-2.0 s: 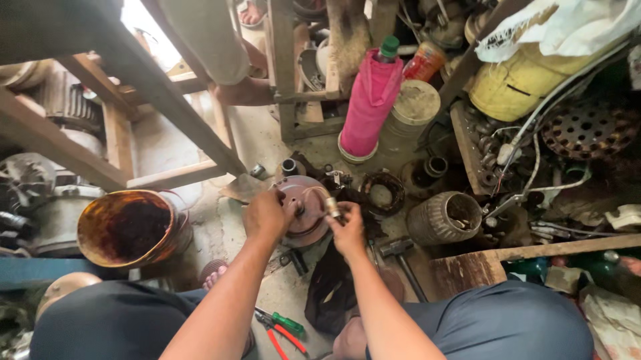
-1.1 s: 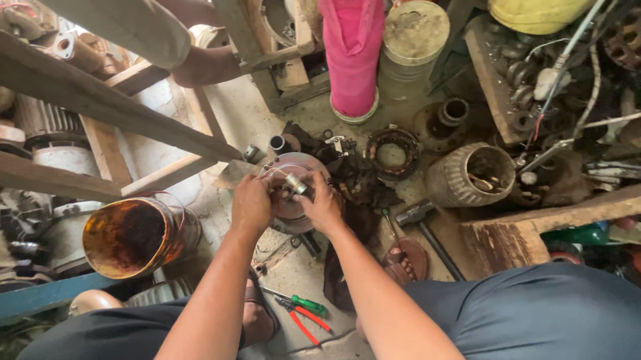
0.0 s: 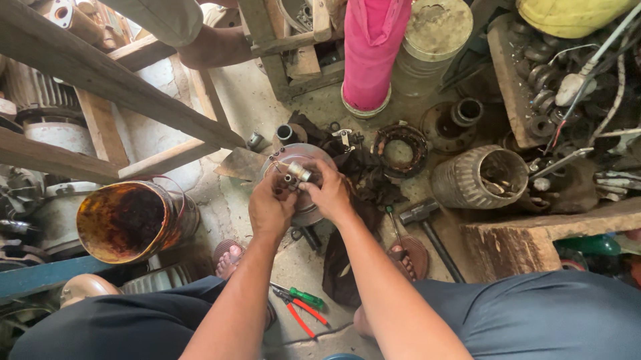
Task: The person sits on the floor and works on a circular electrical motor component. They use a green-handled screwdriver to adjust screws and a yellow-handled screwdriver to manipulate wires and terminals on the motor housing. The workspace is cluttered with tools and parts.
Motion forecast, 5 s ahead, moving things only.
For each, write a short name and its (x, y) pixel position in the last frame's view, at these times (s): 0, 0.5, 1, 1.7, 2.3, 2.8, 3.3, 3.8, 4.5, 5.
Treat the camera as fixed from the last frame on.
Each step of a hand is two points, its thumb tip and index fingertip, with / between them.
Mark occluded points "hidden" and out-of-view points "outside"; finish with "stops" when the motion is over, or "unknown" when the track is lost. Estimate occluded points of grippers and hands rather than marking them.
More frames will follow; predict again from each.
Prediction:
green-handled screwdriver: (294, 293) (294, 293) (294, 293) (289, 293) (366, 176) (354, 172) (346, 169) (343, 166) stops
left hand: (295, 194)/(288, 181) (294, 191)/(283, 174) (292, 185)/(298, 156) (290, 183)/(295, 156) (291, 195)/(289, 161) stops
right hand: (295, 178)/(299, 155) (291, 173)/(304, 143) (288, 165)/(311, 144) (290, 297)/(288, 284) (386, 146)/(389, 144) (368, 148)/(402, 146) (358, 151)/(388, 147) (345, 153)/(388, 141) (347, 146)/(387, 133) (347, 147)/(386, 135)

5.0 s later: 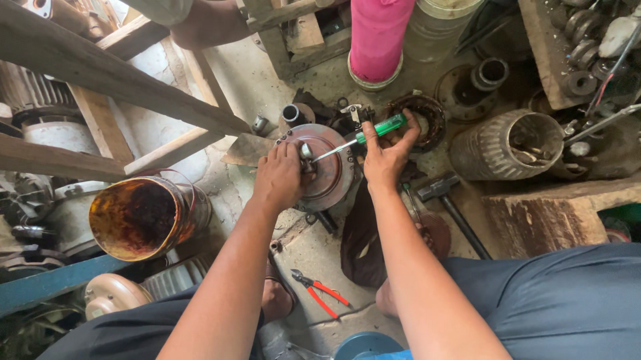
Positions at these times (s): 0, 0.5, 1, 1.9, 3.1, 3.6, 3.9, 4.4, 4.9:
green-handled screwdriver: (363, 137) (361, 137) (355, 133) (344, 134) (343, 138) (334, 136) (336, 138) (336, 134) (328, 131)
right hand: (364, 121)/(407, 104) (366, 122)/(408, 106) (364, 119)/(402, 99) (368, 125)/(396, 106) (360, 121)/(402, 101) (358, 122)/(397, 99) (362, 117)/(399, 100) (362, 123)/(391, 105) (360, 126)/(391, 104)

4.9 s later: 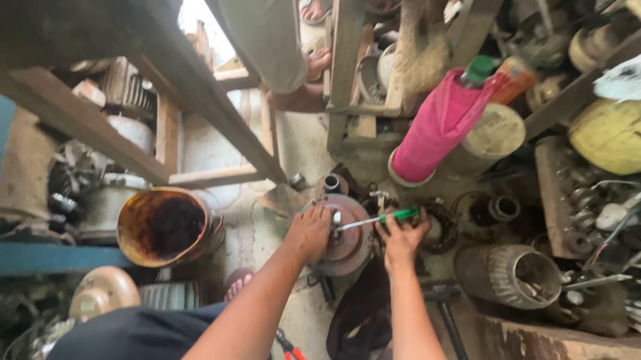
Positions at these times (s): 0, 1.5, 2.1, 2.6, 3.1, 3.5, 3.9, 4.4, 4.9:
small white cylindrical capacitor with wires: (337, 217) (319, 234) (326, 240) (317, 229) (314, 230) (312, 232) (316, 228) stops
green-handled screwdriver: (383, 218) (408, 317) outside stops
left hand: (326, 235)/(331, 210) (322, 252)/(294, 235) (324, 227)/(328, 237) (324, 239)/(309, 234) (324, 251)/(316, 242) (323, 246)/(317, 241) (306, 250)/(304, 240) (314, 248)/(311, 237) (318, 250)/(314, 247)
right hand: (388, 218)/(417, 208) (410, 285)/(441, 299) (346, 267)/(352, 257) (321, 281)/(326, 273) (317, 285)/(322, 278) (309, 310)/(315, 300) (353, 263)/(354, 268) (329, 259)/(322, 237) (323, 242)/(323, 239)

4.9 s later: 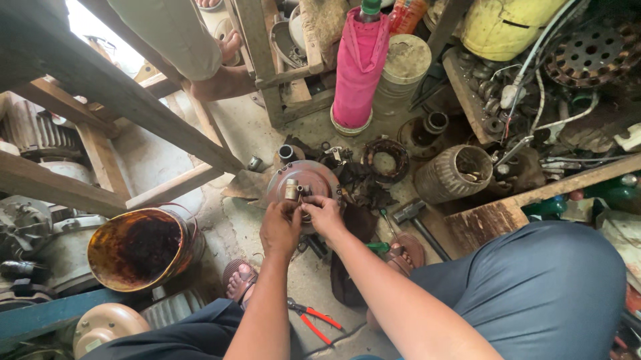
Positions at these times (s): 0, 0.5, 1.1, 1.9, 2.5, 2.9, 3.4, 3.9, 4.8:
left hand: (300, 209)/(295, 208) (300, 206)/(300, 195) (290, 199)/(288, 193) (302, 191)/(295, 191) (300, 237)/(300, 223) (299, 227)/(300, 220) (302, 225)/(303, 217) (301, 224)/(301, 220) (305, 208)/(306, 203)
right hand: (302, 203)/(300, 201) (302, 205)/(305, 204) (295, 205)/(301, 207) (319, 207)/(319, 211) (318, 215)/(318, 204) (310, 227)/(314, 221) (315, 227)/(316, 224) (295, 209)/(296, 209) (315, 213)/(318, 208)

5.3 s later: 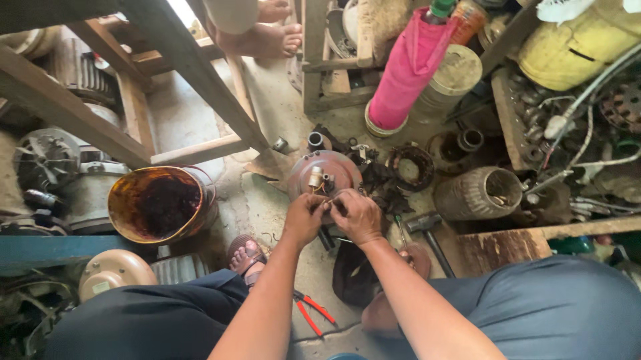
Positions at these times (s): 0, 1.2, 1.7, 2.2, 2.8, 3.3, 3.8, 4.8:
right hand: (331, 206)/(337, 203) (338, 203)/(342, 197) (341, 205)/(347, 193) (339, 199)/(340, 202) stops

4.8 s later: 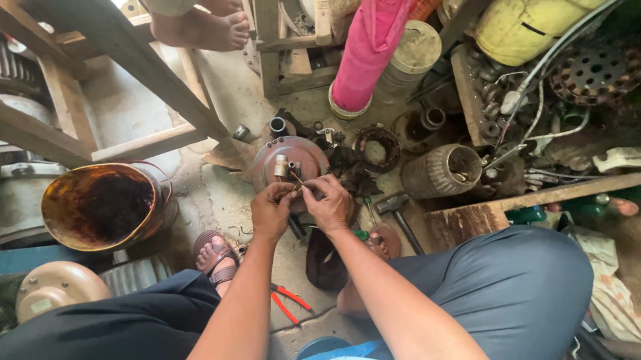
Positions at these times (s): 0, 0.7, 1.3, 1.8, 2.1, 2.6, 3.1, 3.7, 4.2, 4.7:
left hand: (295, 188)/(297, 181) (301, 187)/(304, 179) (300, 181)/(303, 177) (298, 182)/(302, 175) (298, 180)/(302, 173) (296, 182)/(301, 175) (296, 183)/(301, 176) (291, 179)/(288, 165) (298, 174)/(300, 166) (300, 174)/(297, 170)
right hand: (305, 187)/(307, 185) (305, 184)/(312, 177) (311, 187)/(310, 177) (313, 180)/(312, 183) (311, 188)/(313, 177) (309, 181)/(310, 184) (309, 182)/(310, 185) (300, 176)/(304, 175) (309, 176)/(313, 180) (317, 175)/(320, 171)

